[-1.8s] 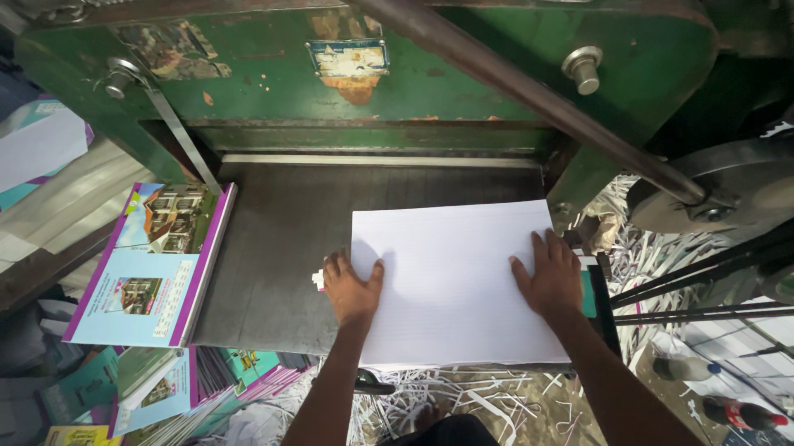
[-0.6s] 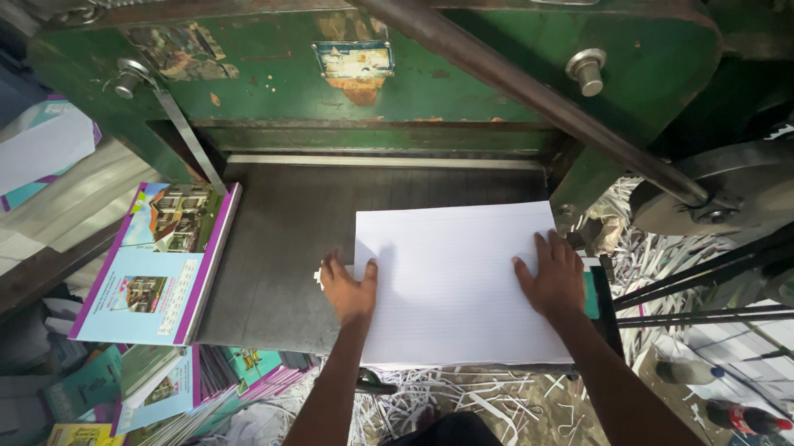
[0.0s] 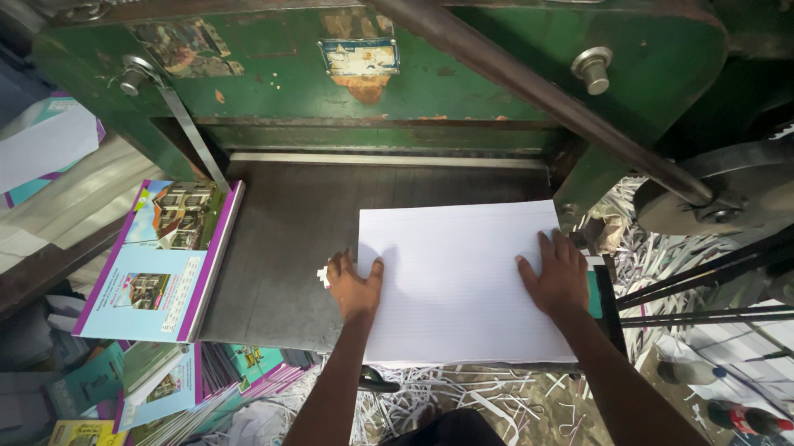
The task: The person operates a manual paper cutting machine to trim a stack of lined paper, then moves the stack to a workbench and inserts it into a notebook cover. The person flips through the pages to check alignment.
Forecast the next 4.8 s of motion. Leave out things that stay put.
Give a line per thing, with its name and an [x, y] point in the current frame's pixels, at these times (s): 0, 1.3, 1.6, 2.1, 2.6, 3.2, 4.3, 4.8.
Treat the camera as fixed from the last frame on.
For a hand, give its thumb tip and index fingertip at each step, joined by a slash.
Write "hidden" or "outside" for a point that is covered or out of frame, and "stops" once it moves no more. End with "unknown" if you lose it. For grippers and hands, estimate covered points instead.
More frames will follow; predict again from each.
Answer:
left hand: [382, 261]/[345, 246] [350, 294]/[358, 303] [353, 314]/[360, 325] [351, 320]/[365, 324] [348, 321]/[362, 330] [343, 286]/[385, 319] [368, 299]/[381, 303] [360, 286]/[376, 294]
right hand: [520, 260]/[545, 233] [594, 249]/[590, 248] [586, 276]/[577, 289] [578, 296]/[556, 300] [578, 292]/[554, 304] [576, 282]/[551, 295] [591, 262]/[550, 285] [585, 283]/[543, 309]

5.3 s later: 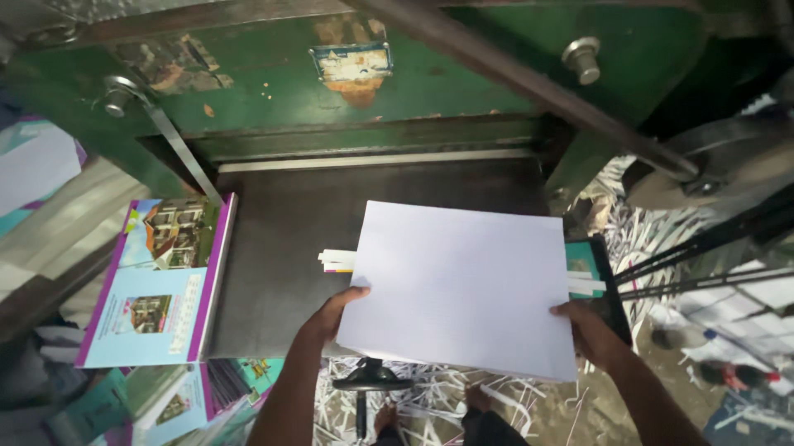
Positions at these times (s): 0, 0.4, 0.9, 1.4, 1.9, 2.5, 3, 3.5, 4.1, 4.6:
stack of white lined paper: [462, 286] [452, 298] [442, 309] [437, 314] [438, 314] [443, 313] [448, 311] [444, 304] [434, 302] [345, 309]
left hand: [367, 287]/[385, 291] [357, 288]/[371, 297] [349, 284]/[367, 296] [342, 285]/[361, 295] [342, 284]/[360, 296] [340, 281]/[355, 291] [344, 264]/[356, 277] [344, 264]/[367, 274] [306, 279]/[340, 285] [183, 358]/[232, 334]
right hand: [553, 308]/[542, 310] [541, 333]/[534, 332] [531, 360]/[520, 360] [525, 356]/[520, 362] [521, 349]/[515, 355] [525, 344]/[524, 352] [544, 342]/[531, 352] [529, 341]/[520, 337] [519, 297]/[522, 294] [424, 254]/[436, 261]

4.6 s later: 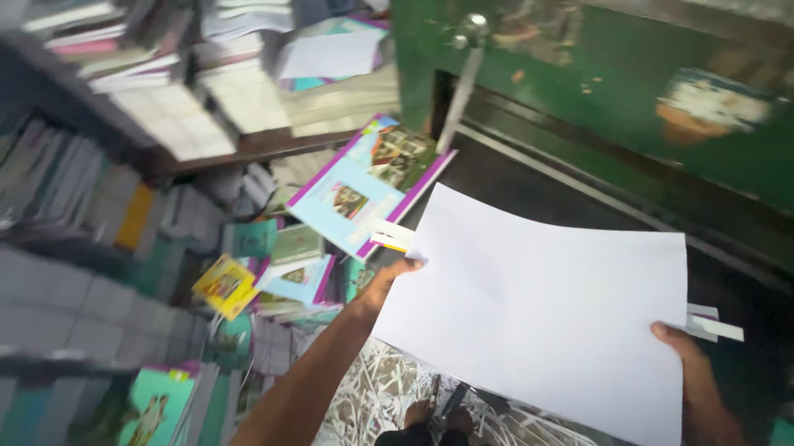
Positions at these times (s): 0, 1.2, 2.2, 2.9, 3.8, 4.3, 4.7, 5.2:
stack of white lined paper: [543, 317] [299, 411] outside outside hidden hidden hidden hidden
left hand: [419, 263]/[450, 270] outside outside unknown
right hand: [653, 323]/[643, 336] [386, 320]/[389, 302] outside outside unknown

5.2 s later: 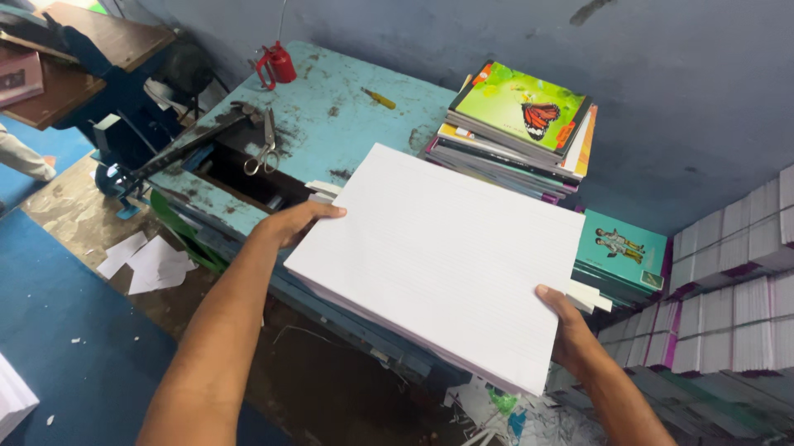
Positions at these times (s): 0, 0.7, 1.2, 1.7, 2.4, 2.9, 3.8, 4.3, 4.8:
left hand: [344, 213]/[341, 219] [349, 219]/[343, 184] [356, 219]/[365, 204] [359, 220]/[364, 204] [357, 221]/[363, 202] [357, 221]/[361, 203] [355, 221]/[360, 205] [353, 225]/[359, 209] [348, 228]/[352, 214]
right hand: [540, 291]/[539, 292] [549, 297]/[554, 332] [541, 304]/[574, 338] [542, 302]/[545, 258] [505, 254]/[519, 234] [500, 245]/[518, 220] [497, 246]/[516, 221] [497, 249]/[515, 225] [488, 253]/[506, 229]

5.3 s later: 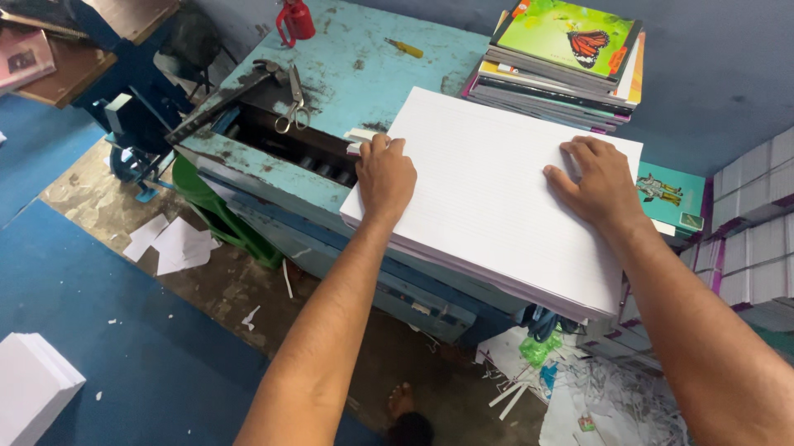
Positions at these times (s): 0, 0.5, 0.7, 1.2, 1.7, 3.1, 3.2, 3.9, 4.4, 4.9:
stack of white lined paper: [496, 196] [491, 191] [484, 189] [468, 184] [468, 189] [477, 189] [478, 189] [480, 190] [490, 195] [497, 195]
left hand: [401, 157]/[402, 143] [402, 158]/[399, 139] [407, 164]/[410, 139] [399, 166]/[402, 155] [406, 171]/[403, 154] [398, 151]/[373, 116] [397, 150]/[373, 118] [483, 117]/[484, 98] [526, 122]/[516, 120] [524, 134]/[520, 122]
right hand: [549, 171]/[565, 146] [540, 169]/[565, 154] [534, 169]/[558, 162] [522, 163]/[546, 166] [509, 178]/[545, 164] [563, 189]/[619, 191] [562, 192]/[617, 197] [450, 274]/[478, 184] [464, 275]/[480, 188] [469, 278]/[486, 193]

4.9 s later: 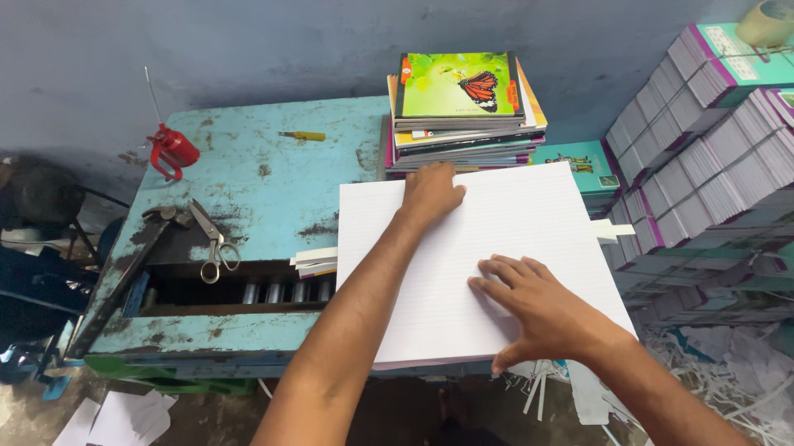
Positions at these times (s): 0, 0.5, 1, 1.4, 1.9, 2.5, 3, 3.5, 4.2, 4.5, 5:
stack of white lined paper: [471, 265] [471, 263] [479, 262] [482, 262] [478, 265] [470, 270] [453, 273] [459, 278] stops
bunch of green butterfly-cover notebooks: [458, 87] [458, 87] [458, 87] [458, 87] [458, 87] [458, 87] [458, 87] [458, 87] [460, 96] [459, 95] [459, 130]
left hand: [462, 189]/[450, 178] [468, 191]/[456, 168] [473, 184]/[452, 163] [418, 204]/[399, 185] [391, 223]/[370, 201] [385, 228]/[363, 204] [382, 233]/[357, 206] [392, 198]/[378, 181] [440, 136]/[449, 107] [436, 130]/[447, 117] [424, 147]/[437, 131]
right hand: [499, 377]/[468, 277] [505, 240]/[534, 195] [517, 242]/[547, 205] [518, 241]/[547, 205] [518, 241]/[547, 207] [509, 244]/[538, 210] [505, 247]/[531, 214] [501, 245]/[529, 214] [504, 244]/[532, 215] [505, 245]/[533, 214] [520, 233]/[538, 210]

